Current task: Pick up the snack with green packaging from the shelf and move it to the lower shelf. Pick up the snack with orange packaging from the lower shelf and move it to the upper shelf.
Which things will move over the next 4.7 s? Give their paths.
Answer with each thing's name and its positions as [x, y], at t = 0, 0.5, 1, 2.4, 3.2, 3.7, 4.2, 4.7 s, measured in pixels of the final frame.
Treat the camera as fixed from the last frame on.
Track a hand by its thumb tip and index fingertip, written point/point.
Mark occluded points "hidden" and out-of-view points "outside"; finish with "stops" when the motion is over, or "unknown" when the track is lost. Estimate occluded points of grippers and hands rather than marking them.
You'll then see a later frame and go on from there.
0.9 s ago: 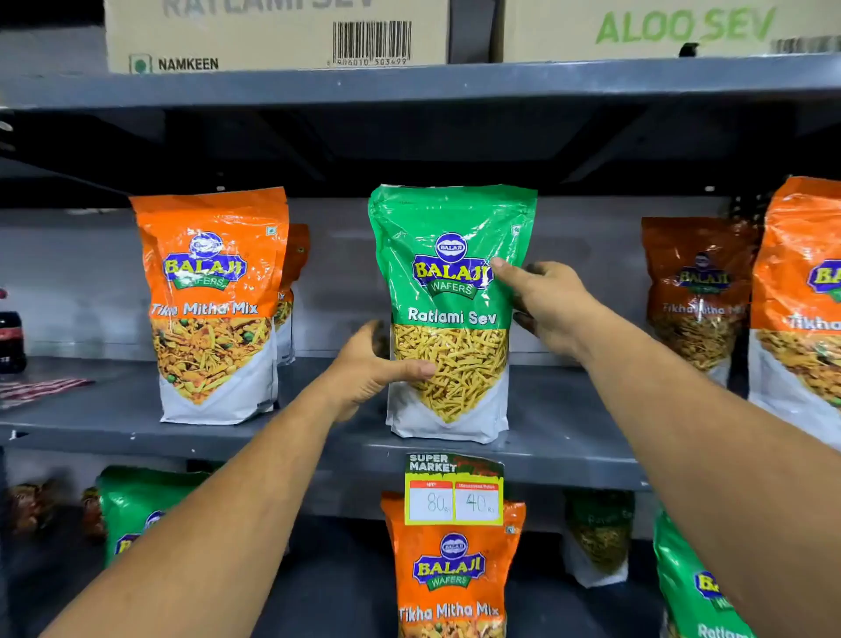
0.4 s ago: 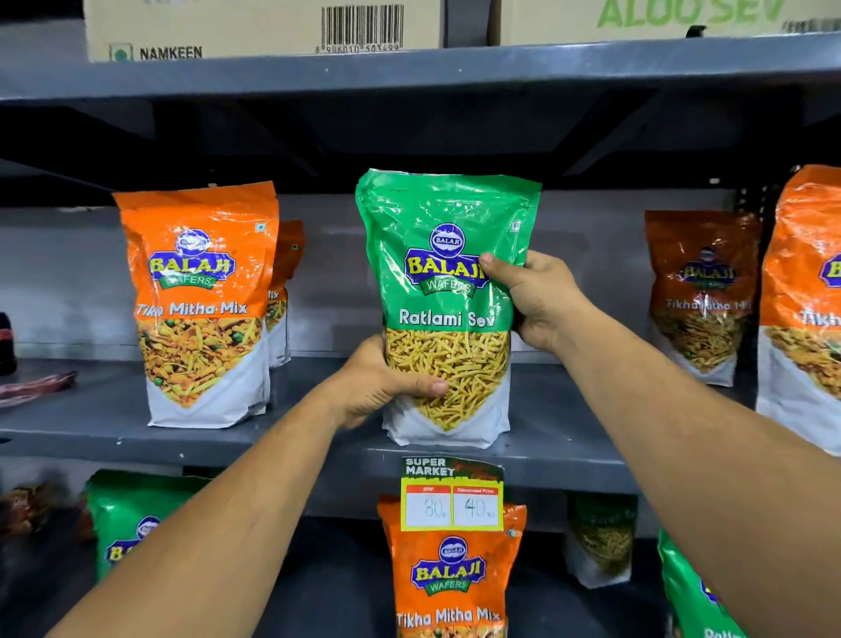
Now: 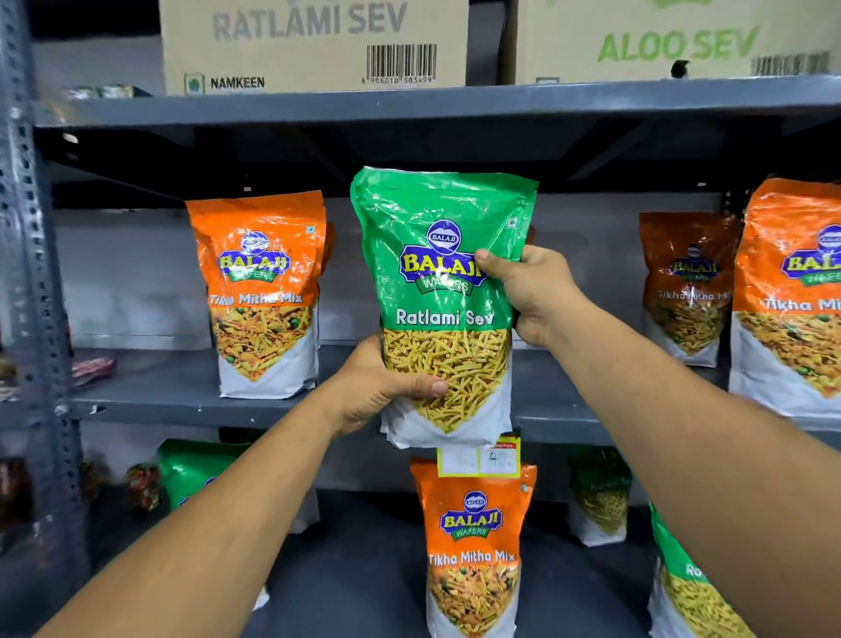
green Balaji Ratlami Sev bag: [444, 309] [375, 434] [349, 551] [349, 541] stops
orange Balaji Tikha Mitha Mix bag: [473, 553] [473, 553] [473, 553] [472, 554] outside [493, 464] [493, 291] [491, 306]
left hand: [440, 400]/[432, 350] [363, 552]/[363, 474] outside/[328, 579] [488, 631]/[440, 560] outside outside/[442, 557] [477, 395]/[465, 352] [480, 384]/[471, 348]
right hand: [470, 261]/[476, 264] [409, 376]/[410, 375] [381, 509]/[380, 503] [482, 501]/[483, 486] [518, 570]/[520, 569] [512, 375]/[520, 373] [512, 213]/[521, 220] [508, 291]/[525, 278]

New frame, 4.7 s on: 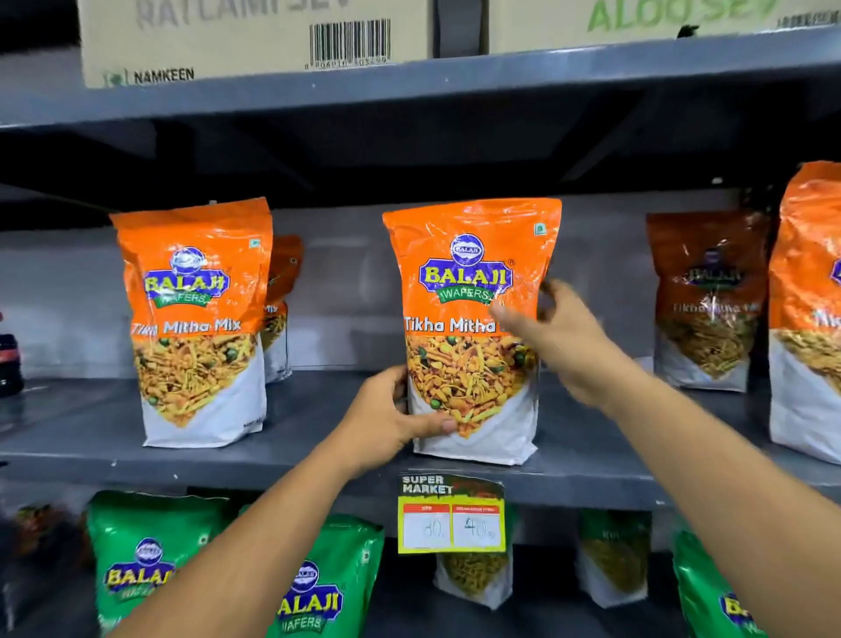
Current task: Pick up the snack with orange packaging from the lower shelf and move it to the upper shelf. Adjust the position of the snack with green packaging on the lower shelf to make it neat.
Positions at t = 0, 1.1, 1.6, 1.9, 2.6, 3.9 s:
green Balaji Ratlami Sev bag: [313, 605] [313, 605] [353, 625] [447, 633] [471, 636] [455, 628]
left hand: [453, 428]/[442, 382] outside outside outside outside outside
right hand: [479, 313]/[507, 294] outside/[380, 621] outside outside outside outside

